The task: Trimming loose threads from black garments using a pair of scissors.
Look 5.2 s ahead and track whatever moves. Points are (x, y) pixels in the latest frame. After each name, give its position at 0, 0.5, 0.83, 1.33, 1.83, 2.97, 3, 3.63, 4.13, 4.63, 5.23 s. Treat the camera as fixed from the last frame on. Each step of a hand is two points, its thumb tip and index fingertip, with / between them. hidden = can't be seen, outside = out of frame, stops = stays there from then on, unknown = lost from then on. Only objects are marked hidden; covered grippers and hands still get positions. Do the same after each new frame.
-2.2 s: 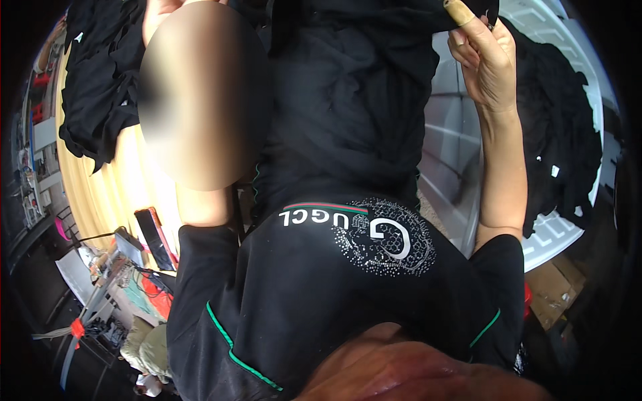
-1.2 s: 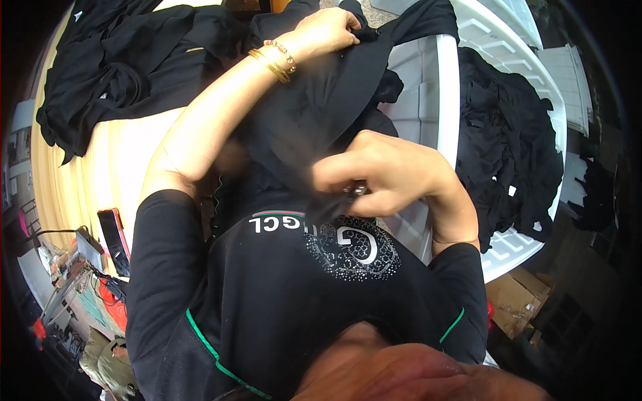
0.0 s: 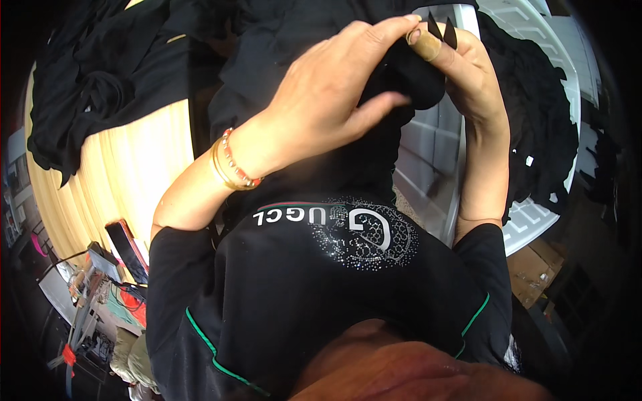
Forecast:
small black thread snips: (441, 32) (436, 23) (398, 36) (398, 33) (477, 31) (408, 34) (407, 34) (406, 37) (419, 26) (474, 27) (400, 39)
black buttoned garment: (336, 85) (336, 89) (339, 86) (343, 89) (354, 63) (339, 93) (339, 94) (339, 98) (339, 99) (340, 79) (332, 97)
left hand: (395, 92)/(417, 26) (333, 27)/(349, 18) (337, 26)/(351, 15) (352, 31)/(367, 20) (324, 11)/outside (345, 31)/(359, 22) (345, 31)/(359, 22) (357, 27)/(372, 38) (360, 33)/(370, 44) (339, 28)/(352, 19) (350, 43)/(366, 29)
right hand: (425, 41)/(402, 38) (413, 14)/outside (387, 48)/outside (394, 42)/(386, 7) (440, 11)/(446, 5) (399, 49)/(388, 16) (398, 50)/(387, 16) (403, 53)/(389, 21) (396, 48)/(388, 9) (463, 22)/(466, 6) (387, 47)/(374, 5)

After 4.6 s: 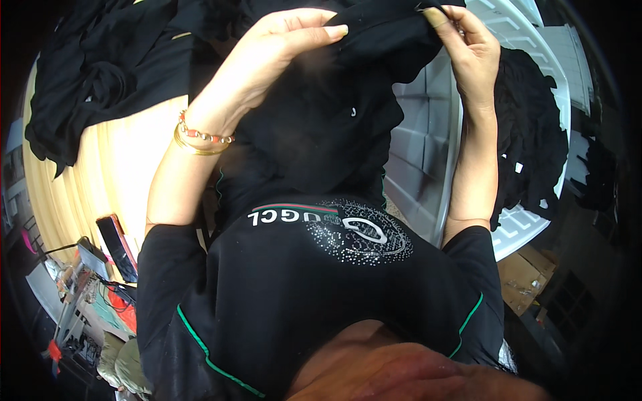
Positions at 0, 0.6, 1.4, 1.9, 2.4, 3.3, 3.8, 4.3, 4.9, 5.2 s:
small black thread snips: (457, 30) (387, 42) (383, 33) hidden hidden hidden hidden hidden (446, 5) (395, 56)
black buttoned garment: (331, 85) (323, 102) (321, 104) (102, 84) (88, 122) stops
black buttoned garment: hidden hidden hidden hidden (318, 97) (327, 87) (350, 66) (342, 116) (286, 116) (307, 117)
left hand: (330, 33)/(344, 25) (341, 46)/(356, 34) (341, 44)/(355, 35) unknown
right hand: (447, 26)/(449, 11) (375, 50)/(363, 10) (390, 47)/(386, 26) (446, 16)/outside (434, 3)/outside (506, 24)/(479, 15) (533, 38)/(521, 60) (470, 15)/(460, 13) (432, 13)/outside (368, 69)/(359, 35)

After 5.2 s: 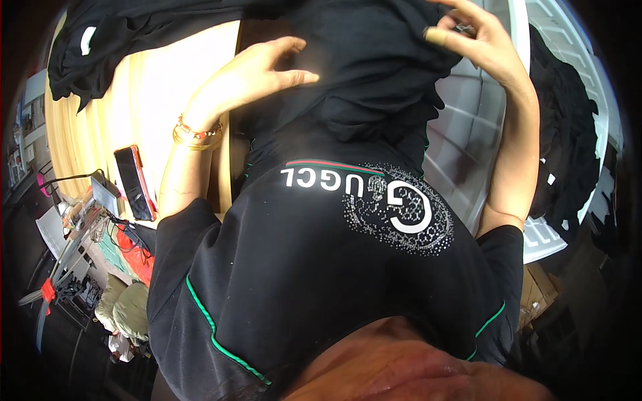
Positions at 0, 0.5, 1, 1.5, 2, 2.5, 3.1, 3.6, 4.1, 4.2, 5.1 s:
small black thread snips: (460, 27) (451, 25) (439, 22) (479, 20) (560, 34) (569, 41) (463, 6) (441, 10) (435, 9) (444, 6) (440, 15)
black buttoned garment: (366, 65) (378, 59) (375, 61) (378, 53) (437, 61) (438, 57) (387, 40) (393, 45) (390, 56) (392, 55) (377, 57)
left hand: (308, 70)/(297, 39) outside (349, 49)/(325, 40) (458, 111)/(477, 99) (458, 51)/(456, 14) (442, 4)/outside outside (374, 3)/outside (381, 11)/(402, 1) (381, 7)/outside (375, 5)/outside
right hand: (434, 33)/(427, 0) outside/(511, 3) (405, 21)/(409, 20) (458, 39)/(443, 22) (534, 21)/outside (555, 36)/(536, 6) (440, 12)/outside (431, 20)/outside (437, 22)/outside (440, 18)/outside (430, 28)/outside

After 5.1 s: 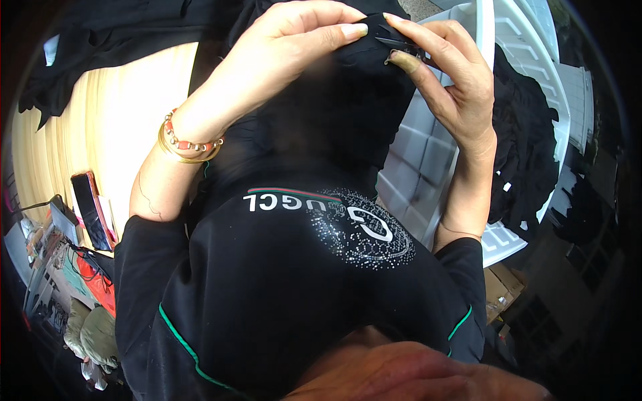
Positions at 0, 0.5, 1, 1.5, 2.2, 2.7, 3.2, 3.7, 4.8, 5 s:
small black thread snips: (406, 47) (423, 42) (483, 38) (422, 37) (399, 37) (425, 31) (425, 33) (507, 80) (497, 39) (493, 33)
black buttoned garment: (336, 90) (336, 96) (351, 87) (338, 89) (339, 95) (356, 78) (347, 64) (349, 34) outside hidden
left hand: (340, 33)/(354, 21) (351, 38)/(364, 29) (365, 46)/(378, 23) (345, 33)/(356, 23) (340, 39)/(353, 27) (319, 61)/(351, 58) (294, 30)/(344, 28) outside unknown
right hand: (394, 60)/(389, 18) (400, 51)/(397, 15) (459, 37)/(456, 27) (409, 42)/(411, 10) (395, 43)/(393, 13) (409, 33)/(412, 23) (402, 40)/(409, 35) (486, 49)/(497, 35) (480, 31)/(488, 15) (482, 22)/(484, 10)

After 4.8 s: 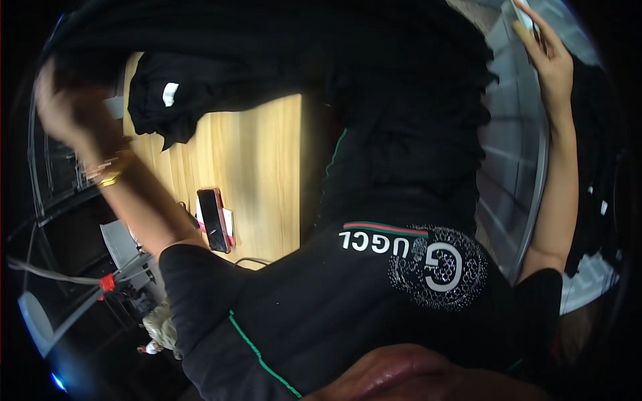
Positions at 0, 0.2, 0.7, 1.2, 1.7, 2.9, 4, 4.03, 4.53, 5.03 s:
small black thread snips: (535, 30) (530, 25) (523, 55) (496, 55) (469, 63) (537, 38) (514, 32) (511, 33) (461, 87) (486, 35)
black buttoned garment: (231, 35) (179, 42) (237, 92) stops
black buttoned garment: (411, 75) (411, 75) (411, 75) (369, 90) (364, 94) (421, 93) (412, 110) (412, 111) (403, 118) (416, 115)
left hand: (82, 59)/(86, 37) (22, 151)/(24, 136) (414, 92)/(413, 70) (205, 68)/(231, 49) (229, 54)/(228, 41) (464, 66)/(441, 31) (409, 69)/(416, 50) (408, 71)/(414, 52) (375, 85)/(394, 64) (390, 66)/(402, 61)
right hand: (517, 28)/(516, 7) (515, 18)/(512, 3) (515, 16)/(503, 13) (475, 58)/(474, 44) (456, 71)/(462, 64) (508, 27)/(504, 25) (497, 35)/(492, 21) (494, 35)/(489, 19) (435, 114)/(438, 74) (466, 44)/(462, 33)

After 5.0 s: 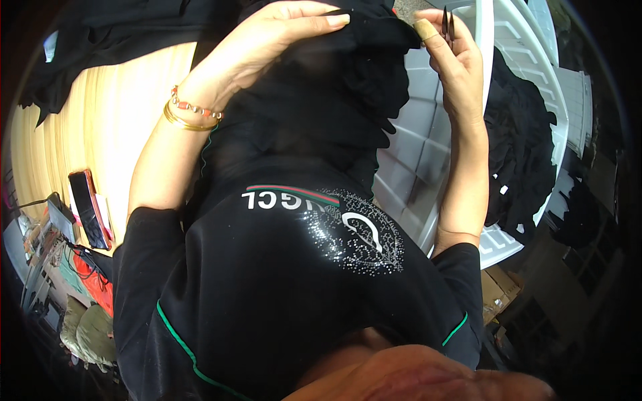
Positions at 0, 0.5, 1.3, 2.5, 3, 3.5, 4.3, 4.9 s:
small black thread snips: (447, 27) (393, 37) (439, 46) (390, 44) hidden hidden hidden hidden
black buttoned garment: (331, 80) (329, 74) (330, 83) (337, 87) outside (74, 57) (127, 12) (127, 12)
black buttoned garment: hidden hidden hidden hidden hidden (336, 70) (353, 68) (446, 73)
left hand: (323, 22)/(337, 20) (350, 29)/(363, 23) (359, 42)/(368, 37) (359, 46)/(369, 41) unknown
right hand: (422, 27)/(418, 15) (385, 49)/(385, 18) (410, 43)/(408, 26) (395, 54)/(387, 34) (454, 20)/(485, 3) (493, 12)/(511, 4) (441, 28)/(433, 24) (479, 22)/(507, 7)

